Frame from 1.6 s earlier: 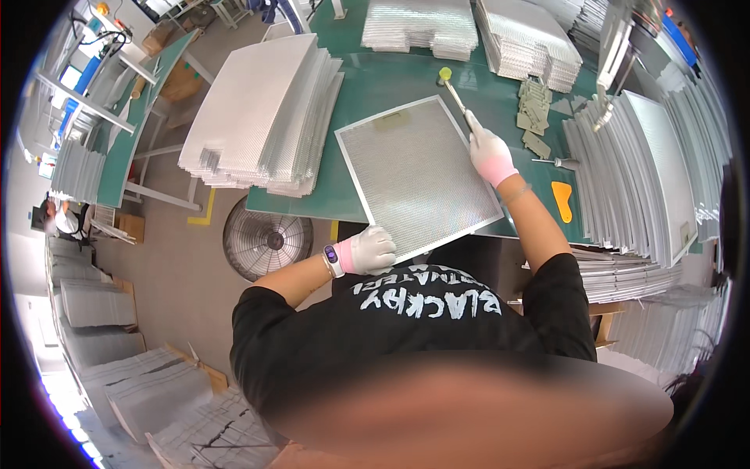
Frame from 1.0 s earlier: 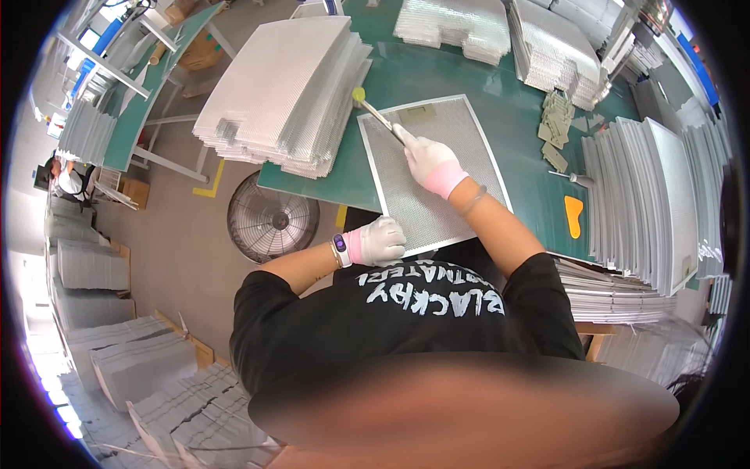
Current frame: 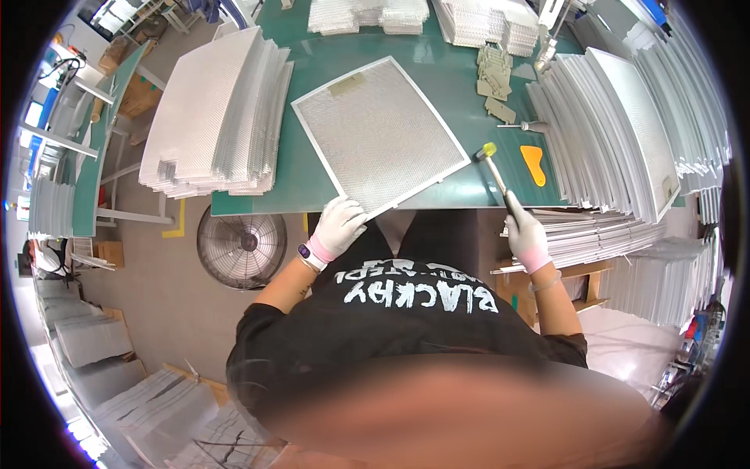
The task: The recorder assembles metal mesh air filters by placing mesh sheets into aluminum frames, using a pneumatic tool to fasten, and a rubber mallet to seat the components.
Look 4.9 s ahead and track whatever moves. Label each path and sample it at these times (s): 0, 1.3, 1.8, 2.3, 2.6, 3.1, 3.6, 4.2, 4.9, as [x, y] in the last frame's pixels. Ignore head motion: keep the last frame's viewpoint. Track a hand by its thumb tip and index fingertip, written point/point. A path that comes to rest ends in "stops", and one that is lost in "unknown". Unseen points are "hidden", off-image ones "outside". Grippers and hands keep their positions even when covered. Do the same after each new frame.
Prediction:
framed metal mesh filter: [380, 135] [642, 178] [636, 122] [644, 126] stops
yellow-headed rubber mallet: [505, 193] [506, 158] stops
notched metal mesh sheet: [199, 108] [199, 108] [202, 97] [199, 94] [293, 135] [301, 124] [398, 128] [389, 130] [389, 130]
left hand: [364, 228]/[363, 220] [257, 142]/[258, 126] [213, 161]/[182, 155] [168, 174]/[134, 152] [370, 220]/[327, 192] [390, 230]/[374, 210] [373, 164]/[363, 133] [383, 166]/[362, 133] [380, 165]/[359, 135]
right hand: [514, 216]/[515, 189] [670, 275]/[683, 262] [675, 188]/[681, 192] [609, 212]/[617, 194] [438, 184]/[423, 164] [391, 136]/[386, 110] [442, 143]/[454, 119] [409, 8]/[426, 11] outside/[411, 1]

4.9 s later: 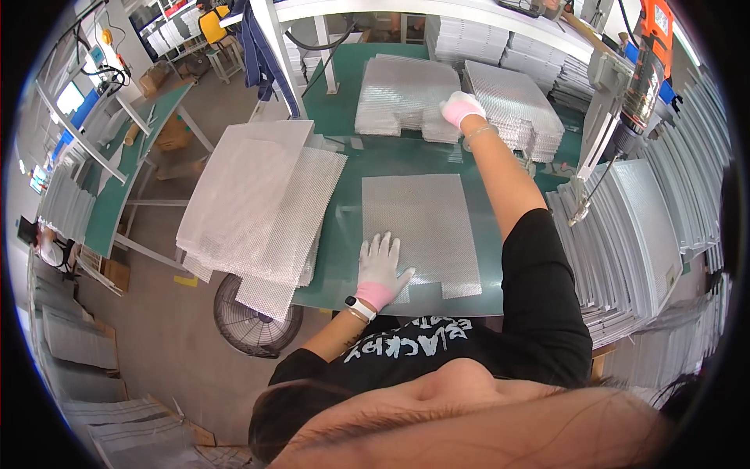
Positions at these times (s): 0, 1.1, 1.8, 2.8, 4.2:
notched metal mesh sheet: [408, 87] [407, 74] [413, 91] [426, 234] [418, 234]
left hand: [411, 269]/[394, 238] [363, 73]/[350, 59] [379, 105]/[362, 96] [384, 288]/[363, 264] [377, 283]/[359, 252]
right hand: [444, 104]/[453, 106] [460, 92]/[471, 83] [454, 98]/[460, 79] [475, 270]/[481, 244] [467, 265]/[469, 243]

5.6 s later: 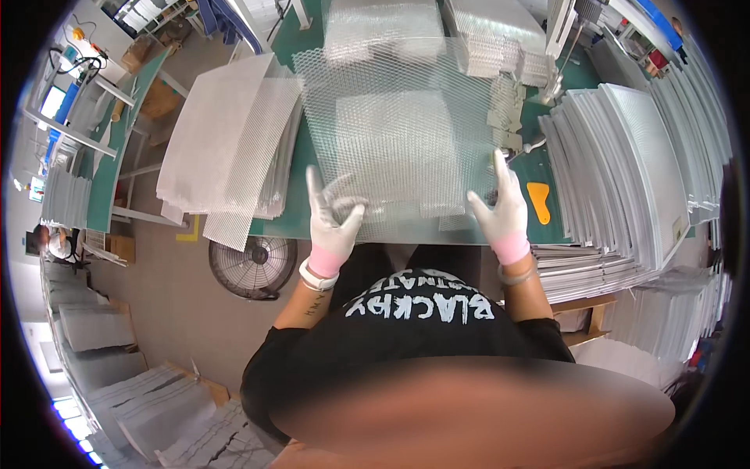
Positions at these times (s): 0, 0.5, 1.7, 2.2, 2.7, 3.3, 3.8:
notched metal mesh sheet: [396, 135] [393, 150] [393, 152] [395, 173] stops
gray-green plastic latch: hidden hidden hidden [505, 129] [426, 255] [402, 253] [400, 254]
left hand: [357, 207]/[323, 168] [365, 184]/[342, 153] [365, 184]/[342, 157] [362, 208]/[359, 175] [375, 252]/[385, 251] [378, 243]/[386, 242] [392, 247]/[398, 253]
right hand: [473, 194]/[499, 150] [443, 174]/[458, 143] [440, 170]/[449, 144] [502, 118]/[509, 111] [432, 251]/[435, 248] [410, 253]/[405, 249] [422, 241]/[417, 244]

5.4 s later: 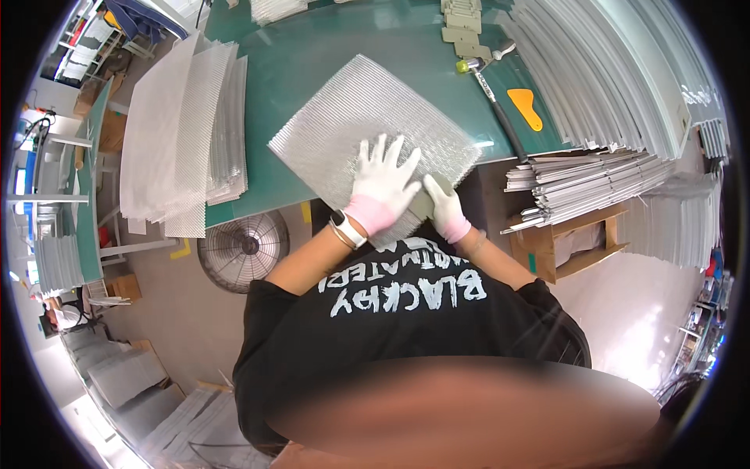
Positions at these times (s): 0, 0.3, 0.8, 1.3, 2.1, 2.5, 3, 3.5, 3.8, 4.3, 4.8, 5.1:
notched metal mesh sheet: [373, 147] [381, 133] [383, 120] [366, 89] stops
gray-green plastic latch: [429, 197] [403, 194] [401, 181] [370, 143] stops
aluminum frame strip: hidden hidden hidden hidden hidden [574, 186] [517, 189] [539, 209] [515, 183] [529, 185] [532, 229] [524, 223]
left hand: [417, 181]/[417, 149] [338, 127]/[327, 103] [334, 133]/[308, 108] [369, 117]/[354, 82] [421, 236]/[426, 219] [419, 226]/[422, 214] [411, 216]/[428, 198] [405, 273]/[423, 253] [463, 263]/[481, 245] [460, 262]/[474, 247] [288, 187]/[320, 189] [316, 192]/[337, 196]
right hand: [426, 182]/[420, 183] [419, 243]/[409, 234] [452, 139]/[469, 112] [516, 238]/[513, 226] [541, 183]/[536, 178] [524, 192]/[524, 192] [455, 213]/[440, 211] [585, 178]/[575, 170] [553, 168]/[545, 161] [590, 159]/[585, 154] [661, 205]/[657, 196] [626, 106]/[607, 119]

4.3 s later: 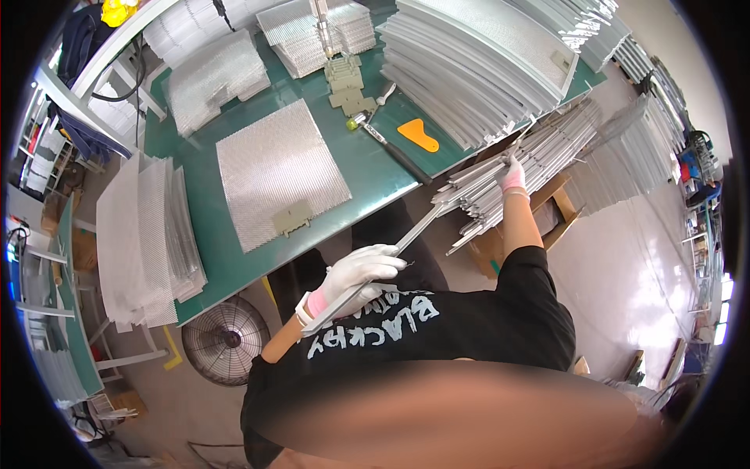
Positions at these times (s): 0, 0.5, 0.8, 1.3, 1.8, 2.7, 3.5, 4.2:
notched metal mesh sheet: [281, 172] [281, 172] [281, 172] [285, 195] [259, 150] [267, 145] [267, 163] [244, 167]
gray-green plastic latch: [292, 217] [292, 217] [292, 217] [285, 250] [264, 192] [274, 186] [291, 201] [286, 224]
aluminum frame strip: [451, 202] [446, 238] [425, 236] [366, 239] [369, 232] [370, 237] [384, 219] [383, 231]
left hand: [386, 290]/[395, 273] [228, 266]/[256, 263] [257, 268]/[277, 268] [332, 241]/[343, 229] [301, 164]/[320, 159] [316, 158]/[327, 160] [220, 233]/[222, 215] [223, 284]/[211, 265]
right hand: [513, 153]/[506, 150] [588, 154]/[579, 149] [472, 90]/[462, 111] [328, 192]/[325, 176] [337, 184]/[328, 162] [342, 194]/[339, 168] [334, 165]/[337, 162] [341, 175]/[327, 155]

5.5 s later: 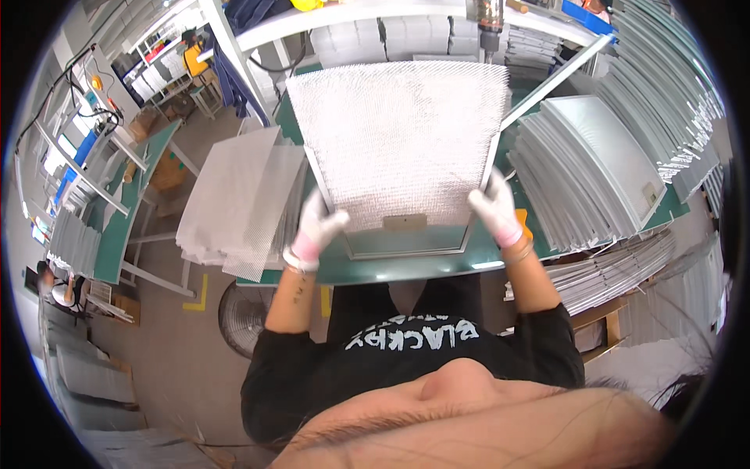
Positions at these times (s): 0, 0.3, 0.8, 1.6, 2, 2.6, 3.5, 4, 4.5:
notched metal mesh sheet: [401, 147] [404, 164] [408, 200] [418, 314] [415, 298] [403, 193] [422, 309] [416, 297] [408, 214]
gray-green plastic latch: [404, 223] [406, 233] [408, 251] [408, 256] [405, 250] [404, 243] [404, 253] [405, 252] hidden
aluminum frame strip: [476, 217] [473, 228] [473, 231] [476, 261] [476, 252] [481, 192] [479, 254] [479, 246] [527, 174]
left hand: [348, 209]/[342, 178] [334, 182]/[330, 165] [342, 213]/[339, 189] [384, 307]/[406, 280] [370, 293]/[397, 275] [331, 170]/[315, 177] [366, 308]/[387, 283] [351, 281]/[362, 262] [329, 210]/[327, 203]
right hand: [472, 190]/[470, 167] [482, 164]/[479, 152] [482, 194]/[479, 176] [535, 320]/[511, 316] [532, 299]/[513, 296] [430, 252]/[476, 216] [526, 300]/[512, 292] [522, 269]/[513, 265] [505, 186]/[504, 174]

